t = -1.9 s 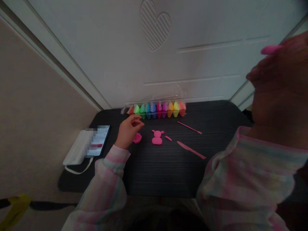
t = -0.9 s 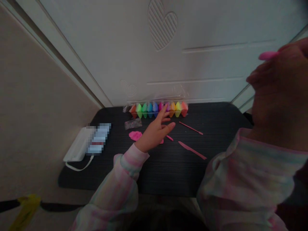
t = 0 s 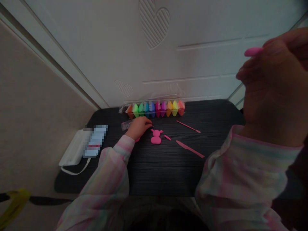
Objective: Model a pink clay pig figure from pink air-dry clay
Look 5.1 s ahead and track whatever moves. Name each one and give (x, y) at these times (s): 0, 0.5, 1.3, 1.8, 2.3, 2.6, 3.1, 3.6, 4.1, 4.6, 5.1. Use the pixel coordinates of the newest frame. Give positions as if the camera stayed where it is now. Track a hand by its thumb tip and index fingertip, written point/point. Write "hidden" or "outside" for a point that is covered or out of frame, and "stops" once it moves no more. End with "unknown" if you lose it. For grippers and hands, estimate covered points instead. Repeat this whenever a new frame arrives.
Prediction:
small pink clay roll: (254, 51) (255, 51) (256, 51) (252, 53) (213, 65) (191, 75) (147, 146) (154, 154) stops
left hand: (151, 125)/(152, 125) (163, 123)/(164, 123) (158, 147)/(163, 126) (157, 142)/(158, 123) (148, 132)/(150, 127) (150, 131)/(151, 130) (149, 133)/(151, 129) (149, 132)/(151, 130) (151, 135)/(154, 132) (152, 139)/(155, 133) (153, 139)/(155, 134)
right hand: (261, 51)/(269, 48) (264, 47)/(273, 45) (265, 50)/(276, 46) (263, 51)/(271, 48) (214, 70)/(221, 60) (191, 79)/(196, 70) (149, 148)/(147, 146) (160, 147)/(157, 141) (156, 138)/(154, 125) (158, 141)/(155, 123) (159, 141)/(154, 122)

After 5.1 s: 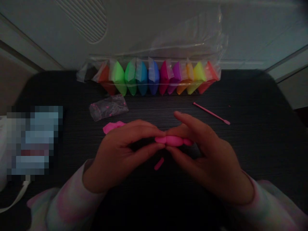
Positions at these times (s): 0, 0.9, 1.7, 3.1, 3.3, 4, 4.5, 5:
pink clay pig figure: (173, 141) (172, 142) (163, 142) (161, 142) (161, 142) (161, 143) (162, 140) (167, 140)
left hand: (160, 145)/(166, 136) (172, 147)/(171, 130) (165, 138)/(163, 127) (165, 137)/(161, 128) (165, 137)/(160, 128) (165, 136)/(161, 127) (168, 145)/(157, 118) (164, 144)/(154, 121)
right hand: (172, 148)/(171, 112) (173, 151)/(179, 115) (178, 139)/(174, 132) (180, 138)/(178, 131) (180, 138)/(178, 135) (180, 139)/(177, 131) (168, 151)/(174, 114) (170, 148)/(175, 115)

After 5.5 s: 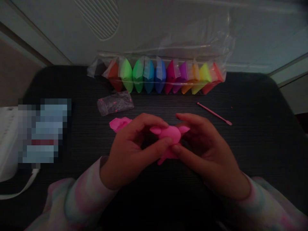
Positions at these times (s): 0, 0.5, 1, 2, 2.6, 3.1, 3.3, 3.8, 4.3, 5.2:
pink clay pig figure: (170, 141) (173, 140) (173, 138) (172, 136) (162, 134) (162, 131) stops
small pink clay roll: (161, 161) (161, 161) (161, 161) (161, 161) (161, 161) (162, 163) (163, 162) (172, 149) (179, 176) (168, 181)
pink plastic clay knife: hidden hidden hidden hidden (220, 153) (220, 153) (220, 153) (220, 153) (220, 153) (217, 170)
left hand: (170, 140)/(168, 128) (158, 132)/(161, 118) (154, 126)/(163, 121) (154, 126)/(159, 121) (147, 121)/(151, 107) (152, 125)/(157, 120) (158, 131)/(162, 126) (171, 152)/(173, 144) (176, 175)/(179, 172) (161, 181)/(166, 173)
right hand: (174, 151)/(177, 117) (175, 144)/(177, 116) (175, 141)/(179, 114) (173, 140)/(178, 113) (165, 137)/(169, 113) (169, 164)/(163, 160) (169, 161)/(166, 161) (177, 154)/(172, 147) (186, 175)/(181, 163) (224, 177)/(219, 174)

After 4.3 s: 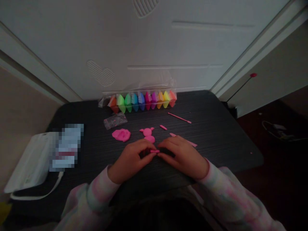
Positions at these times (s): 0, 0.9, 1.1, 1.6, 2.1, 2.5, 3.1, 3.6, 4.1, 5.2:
small pink clay roll: (155, 151) (153, 162) stops
pink plastic clay knife: (185, 141) (182, 151) (170, 181) (165, 180) (163, 167) (160, 169) stops
left hand: (155, 154)/(157, 152) (149, 164)/(152, 159) (147, 170)/(150, 165) (153, 162)/(154, 161) (141, 158)/(141, 155) (140, 160)/(143, 159) (144, 167)/(152, 160) (147, 171)/(152, 161) (139, 165)/(143, 157) (140, 164)/(144, 160)
right hand: (161, 154)/(159, 149) (186, 153)/(184, 153) (171, 179)/(173, 184) (168, 183)/(165, 178) (169, 173)/(163, 163) (168, 175)/(161, 165) stops

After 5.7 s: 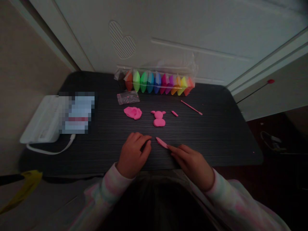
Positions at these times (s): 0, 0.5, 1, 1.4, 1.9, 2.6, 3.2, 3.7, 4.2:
pink plastic clay knife: (168, 148) (169, 147) (169, 147) (174, 146) (173, 145) (169, 143) (209, 125) (205, 128) (200, 140)
left hand: (149, 141)/(152, 138) (150, 141)/(152, 139) (150, 141)/(152, 139) (157, 146)/(162, 139) (156, 142)/(158, 131) (153, 139)/(156, 133) (162, 141)/(165, 141) (161, 141)/(157, 133) (156, 142)/(156, 139)
right hand: (175, 154)/(167, 146) (173, 154)/(165, 146) (172, 157)/(166, 146) (177, 155)/(172, 144) (178, 152)/(171, 144) (176, 148)/(167, 142) (209, 127)/(205, 125) (203, 132)/(202, 130) (186, 140)/(180, 141)

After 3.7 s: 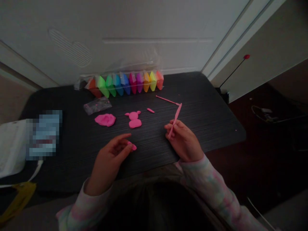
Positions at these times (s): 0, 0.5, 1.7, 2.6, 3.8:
pink plastic clay knife: (175, 121) (171, 134) (153, 154) (158, 157) (156, 153)
left hand: (134, 144)/(132, 137) (133, 146)/(134, 143) stops
right hand: (174, 125)/(172, 123) (160, 137)/(154, 140) (145, 154)/(140, 158) (148, 159)/(145, 164) (147, 154)/(144, 155)

